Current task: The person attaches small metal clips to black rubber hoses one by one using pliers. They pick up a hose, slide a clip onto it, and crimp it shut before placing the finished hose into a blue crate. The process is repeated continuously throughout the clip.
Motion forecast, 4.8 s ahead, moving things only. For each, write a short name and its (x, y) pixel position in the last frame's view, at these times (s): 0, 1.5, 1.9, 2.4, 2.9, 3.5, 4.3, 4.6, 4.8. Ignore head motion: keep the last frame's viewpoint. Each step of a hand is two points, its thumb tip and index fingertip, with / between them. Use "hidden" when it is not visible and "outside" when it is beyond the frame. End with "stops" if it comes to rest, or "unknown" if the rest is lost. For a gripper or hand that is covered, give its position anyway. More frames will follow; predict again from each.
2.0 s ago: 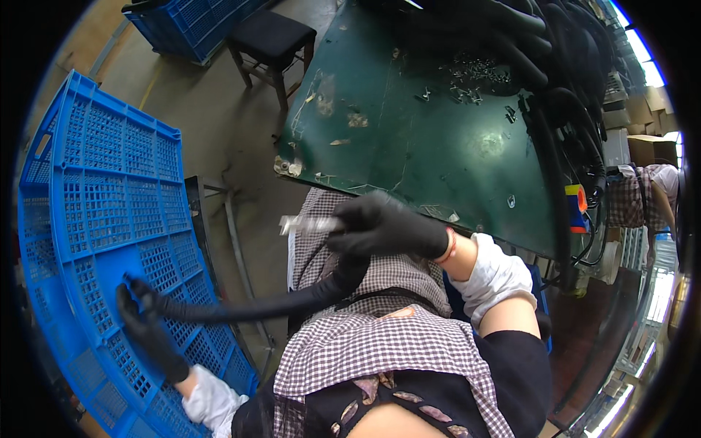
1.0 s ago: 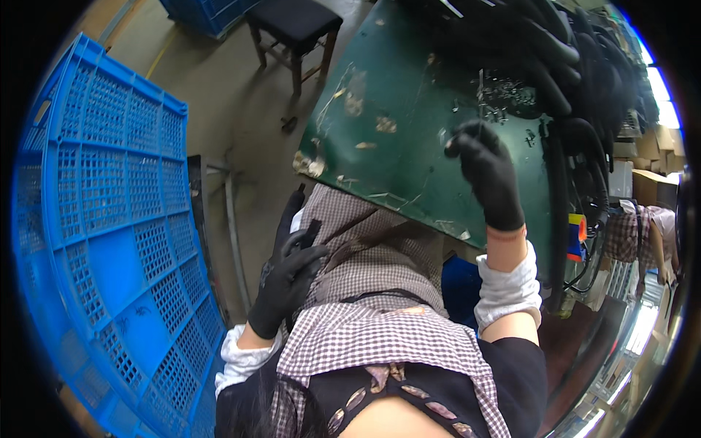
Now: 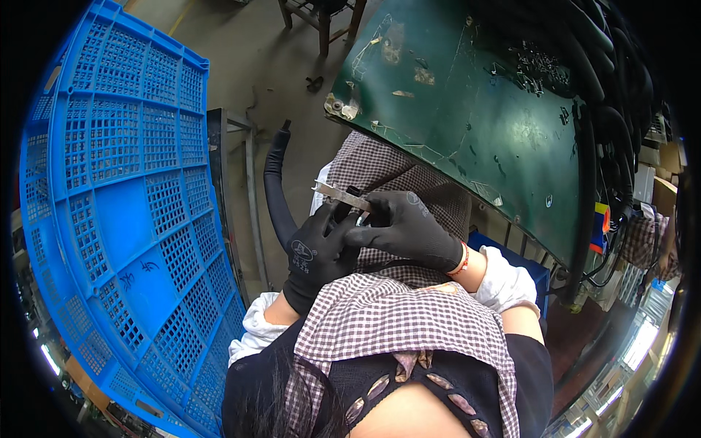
black foam-covered curved hose: (277, 208) (306, 196) (308, 197) (310, 200) (241, 179) (532, 240) (505, 413) hidden hidden
flat notched metal tool: (359, 203) (419, 187) (446, 193) (447, 192) (513, 163) (521, 279) hidden hidden hidden
left hand: (361, 237)/(358, 210) (365, 251)/(356, 221) (368, 257)/(358, 226) (370, 255)/(365, 226) (177, 223)/(175, 198) (535, 147)/(545, 181) (569, 280)/(564, 263) (527, 248)/(524, 243) (518, 215)/(518, 207)
right hand: (351, 237)/(361, 223) (419, 197)/(418, 192) (432, 206)/(434, 201) (433, 212)/(423, 204) (465, 181)/(476, 164) (508, 264)/(543, 251) (487, 410)/(484, 416) (421, 402)/(421, 406) (425, 412)/(424, 415)

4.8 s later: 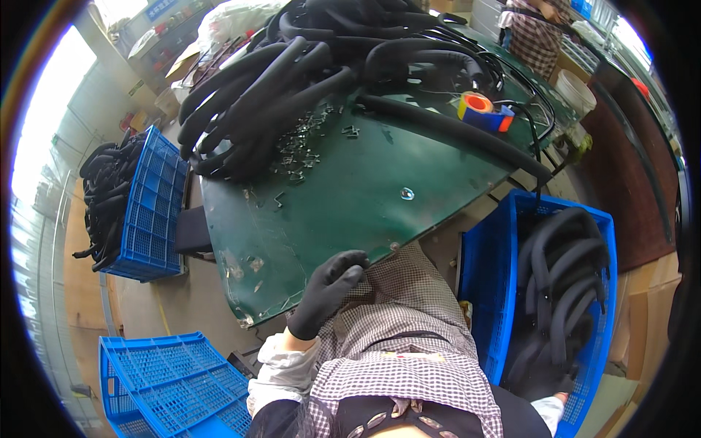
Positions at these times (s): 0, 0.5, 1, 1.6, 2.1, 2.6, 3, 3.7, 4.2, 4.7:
black foam-covered curved hose: (259, 93) (259, 93) (258, 94) (157, 69) (170, 317) (275, 374) (296, 376) (283, 371) (291, 367) (292, 366)
flat notched metal tool: hidden (440, 165) (353, 137) (363, 125) (331, 196) (276, 308) (286, 340) (302, 334) (300, 321) (303, 334)
small metal clip: hidden hidden hidden hidden (321, 216) (270, 326) (288, 357) (304, 358) (303, 346) (299, 345)
left hand: (357, 266)/(365, 253) (280, 151)/(270, 136) (266, 88)/(257, 89) (162, 99)/(159, 89) (169, 328)/(174, 308) (279, 384)/(283, 371) (326, 369)/(299, 354) (312, 360)/(297, 350) (328, 362)/(309, 353) (329, 361)/(308, 352)
right hand: (587, 371)/(589, 373) (448, 169)/(448, 166) (351, 141)/(353, 140) (366, 136)/(367, 134) (326, 213)/(313, 209) (276, 323)/(261, 320) (293, 345)/(279, 346) (308, 358)/(299, 344) (304, 347)/(308, 344) (307, 351)/(309, 343)

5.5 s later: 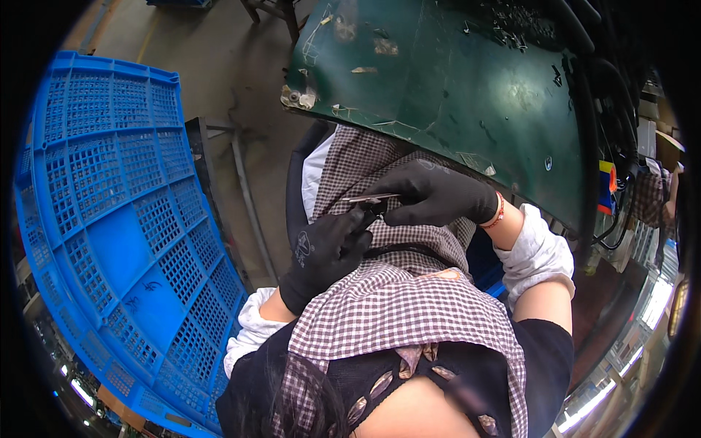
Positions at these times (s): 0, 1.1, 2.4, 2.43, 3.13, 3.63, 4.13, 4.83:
black foam-covered curved hose: (295, 197) (295, 206) (293, 218) (293, 218) (220, 292) (266, 233) (292, 161) (289, 193)
flat notched metal tool: (392, 196) (411, 185) (428, 195) (428, 196) (382, 159) (358, 216) (480, 27) (370, 217)
small metal clip: hidden hidden hidden hidden hidden hidden (465, 33) (347, 230)
left hand: (364, 241)/(360, 213) (352, 240)/(342, 219) (359, 248)/(356, 230) (360, 249)/(357, 230) (124, 332)/(107, 308) (201, 232)/(176, 201) (329, 214)/(305, 167) (345, 230)/(342, 202)
right hand: (386, 224)/(362, 200) (410, 197)/(405, 185) (401, 216)/(401, 220) (402, 217)/(402, 221) (368, 185)/(363, 136) (345, 224)/(342, 207) (459, 35)/(471, 39) (365, 228)/(363, 214)

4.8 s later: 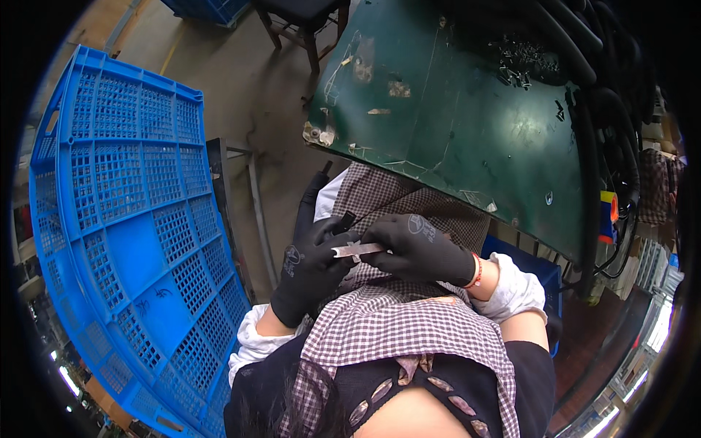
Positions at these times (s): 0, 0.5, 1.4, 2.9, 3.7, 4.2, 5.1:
black foam-covered curved hose: (305, 221) (308, 219) (306, 226) (309, 227) (295, 111) (574, 274) hidden
flat notched metal tool: (378, 247) (371, 247) (391, 229) (444, 214) (470, 201) (557, 317) (582, 255)
small metal clip: (356, 258) (353, 257) (375, 243) hidden hidden hidden hidden
left hand: (354, 259)/(353, 232) (355, 262)/(354, 242) (367, 277)/(362, 244) (370, 283)/(365, 256) (170, 360)/(135, 298) (525, 203)/(518, 140) (513, 96)/(518, 75)
right hand: (373, 257)/(372, 244) (356, 263)/(355, 257) (380, 264)/(380, 246) (404, 249)/(405, 242) (417, 206)/(409, 183) (563, 310)/(568, 306) (579, 250)/(579, 253)

